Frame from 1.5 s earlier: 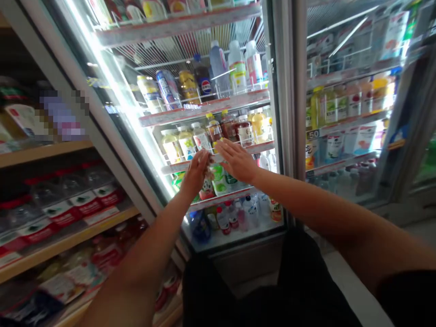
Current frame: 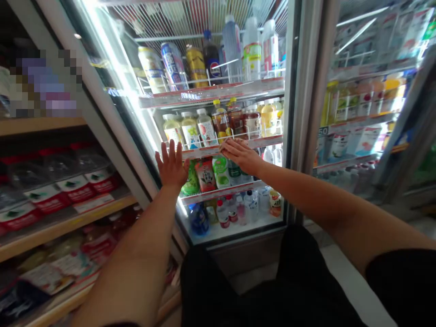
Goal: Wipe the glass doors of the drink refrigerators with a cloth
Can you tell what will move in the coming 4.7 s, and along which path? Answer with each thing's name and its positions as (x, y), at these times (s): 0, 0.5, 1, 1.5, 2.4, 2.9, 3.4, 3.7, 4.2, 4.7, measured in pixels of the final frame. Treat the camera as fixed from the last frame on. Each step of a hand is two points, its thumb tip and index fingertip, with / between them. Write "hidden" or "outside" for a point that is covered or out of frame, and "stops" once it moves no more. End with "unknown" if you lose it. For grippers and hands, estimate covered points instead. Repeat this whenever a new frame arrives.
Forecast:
small pale cloth: (225, 148) (213, 161) (203, 138) (202, 117) (244, 123) (256, 140) (261, 152) (274, 148) (265, 155) (247, 150)
left hand: (188, 158)/(179, 143) (189, 160)/(180, 144) (188, 160)/(179, 145) (187, 160)/(177, 146) (194, 153)/(177, 144) stops
right hand: (233, 154)/(219, 150) (223, 165)/(208, 166) (214, 146)/(197, 143) (210, 127)/(194, 119) (246, 139)/(233, 131) (262, 148)/(249, 143) (271, 156)/(256, 155) (279, 157)/(269, 147) (273, 159)/(259, 154) (256, 156)/(241, 152)

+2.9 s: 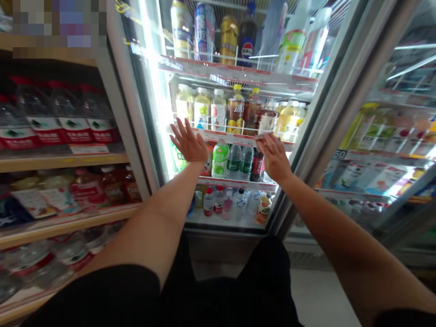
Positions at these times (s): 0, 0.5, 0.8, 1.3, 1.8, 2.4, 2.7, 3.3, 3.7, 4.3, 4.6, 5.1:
small pale cloth: (264, 140) (265, 154) (280, 155) (268, 159) (251, 148) (243, 131) (236, 130) (225, 139) (232, 135) (257, 134) (259, 139) (227, 103)
right hand: (267, 150)/(256, 141) (274, 162)/(259, 155) (283, 165)/(275, 152) (275, 165)/(262, 156) (258, 156)/(244, 147) (248, 143)/(236, 131) (242, 142)/(228, 133) (233, 145)/(219, 139) (240, 145)/(224, 136) (262, 145)/(249, 137) (267, 146)/(252, 137) (237, 115)/(220, 98)

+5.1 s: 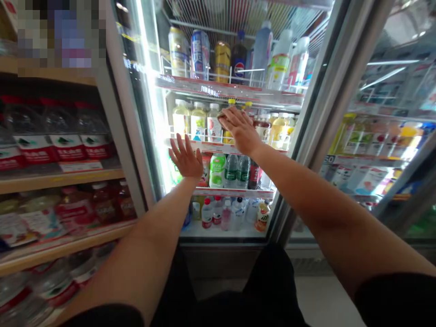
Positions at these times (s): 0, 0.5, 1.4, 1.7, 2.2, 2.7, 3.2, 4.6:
small pale cloth: (224, 117) (224, 157) (225, 169) (228, 191) (229, 199) (208, 192) (196, 181) (226, 124)
left hand: (200, 148)/(186, 135) (178, 154)/(167, 140) (229, 189)/(231, 172) (222, 201)/(234, 193) (224, 205)/(236, 198) (205, 194)/(216, 188) (189, 183)/(198, 174) (220, 132)/(230, 113)
right hand: (234, 127)/(218, 112) (230, 166)/(217, 160) (227, 181)/(224, 165) (244, 193)/(245, 176) (241, 197)/(245, 180) (242, 199)/(246, 181) (237, 161)/(236, 141) (254, 142)/(256, 122)

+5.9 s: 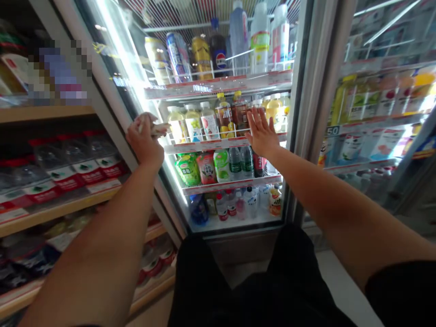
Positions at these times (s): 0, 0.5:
small pale cloth: (150, 126) (180, 131)
left hand: (160, 137)/(150, 116) (178, 139)/(181, 120)

